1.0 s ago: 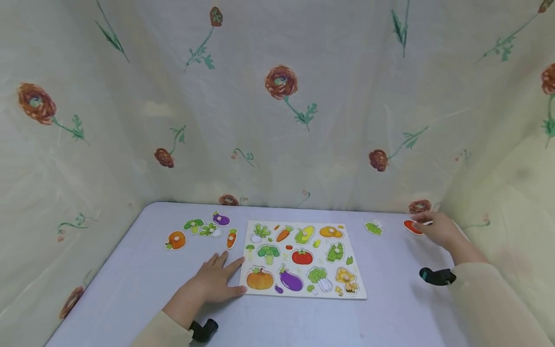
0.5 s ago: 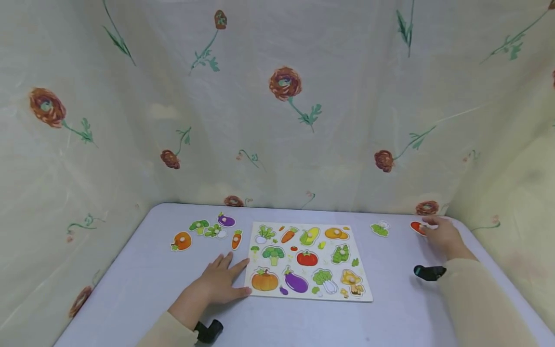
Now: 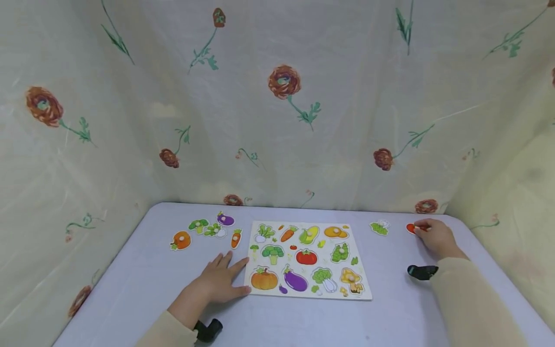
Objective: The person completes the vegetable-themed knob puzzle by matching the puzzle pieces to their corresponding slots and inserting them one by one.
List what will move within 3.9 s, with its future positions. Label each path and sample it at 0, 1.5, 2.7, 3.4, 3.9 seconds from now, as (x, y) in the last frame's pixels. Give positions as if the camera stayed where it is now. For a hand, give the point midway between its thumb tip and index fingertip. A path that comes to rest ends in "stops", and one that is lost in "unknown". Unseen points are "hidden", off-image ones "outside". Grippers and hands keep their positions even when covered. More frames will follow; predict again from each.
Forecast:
red tomato puzzle piece: (415, 228) (398, 228) (359, 241) (331, 249) (315, 252)
right hand: (417, 225) (401, 223) (364, 235) (339, 242) (324, 245)

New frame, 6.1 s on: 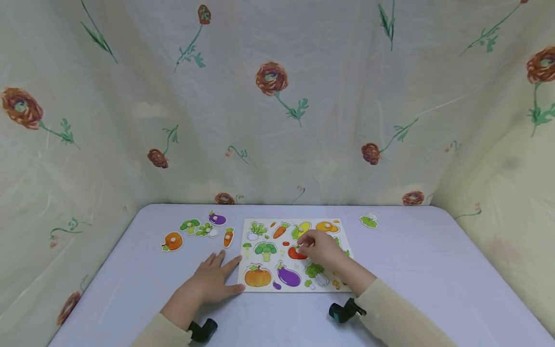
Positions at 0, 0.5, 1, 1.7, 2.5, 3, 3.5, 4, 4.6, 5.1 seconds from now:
green and white cabbage puzzle piece: (369, 221) (369, 221) (369, 221) (369, 221) (367, 220) (369, 221) (367, 221) (349, 234) (324, 262) (317, 273)
right hand: (308, 242) (333, 224) (361, 213) (374, 210) (372, 213) (373, 213) (370, 212) (353, 225) (330, 252) (326, 263)

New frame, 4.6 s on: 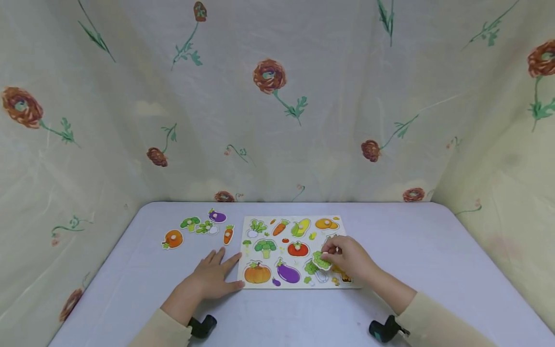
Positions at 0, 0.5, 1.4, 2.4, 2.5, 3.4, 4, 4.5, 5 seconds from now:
green and white cabbage puzzle piece: (323, 260) (316, 270) stops
right hand: (329, 250) (325, 261) (324, 263) (324, 263) (323, 264) (326, 263) (353, 259) (359, 260) (358, 261)

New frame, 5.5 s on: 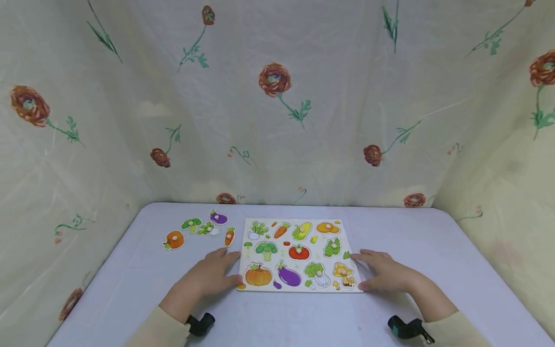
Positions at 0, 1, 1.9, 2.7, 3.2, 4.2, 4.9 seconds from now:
orange carrot puzzle piece: (229, 237) (229, 237) (230, 236) (236, 231) (259, 229) (281, 230) (281, 230)
left hand: (255, 260) (244, 231) (247, 233) (251, 229) (273, 226) (293, 226) (293, 226)

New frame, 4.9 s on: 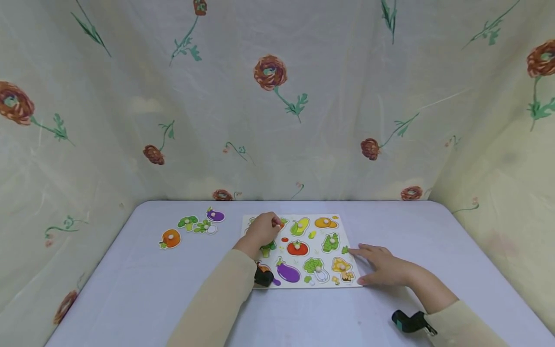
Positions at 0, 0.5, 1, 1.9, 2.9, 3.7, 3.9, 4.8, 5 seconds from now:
white radish puzzle piece: (205, 227) (205, 227) (205, 227) (205, 227) (205, 227) (208, 227) (209, 225) (238, 221) (246, 225)
left hand: (291, 223) (286, 220) (266, 217) (225, 219) (222, 223) (223, 222) (223, 220) (253, 217) (260, 220)

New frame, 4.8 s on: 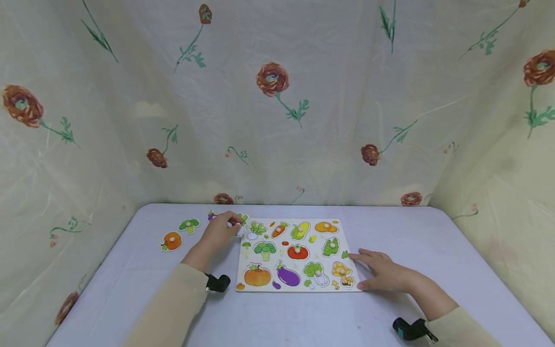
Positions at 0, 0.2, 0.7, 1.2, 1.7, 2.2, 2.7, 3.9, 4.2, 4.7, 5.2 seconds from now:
white radish puzzle piece: (238, 225) (246, 228) (255, 231) stops
purple eggplant puzzle piece: (213, 217) (213, 217) (213, 217) (213, 217) (213, 217) (213, 217) (213, 217) (217, 220) (218, 218) (230, 222) (252, 238)
left hand: (254, 220) (261, 223) (267, 226) (269, 226) (269, 227) (257, 221) (238, 213) (231, 215) (232, 214) (243, 217) (264, 232)

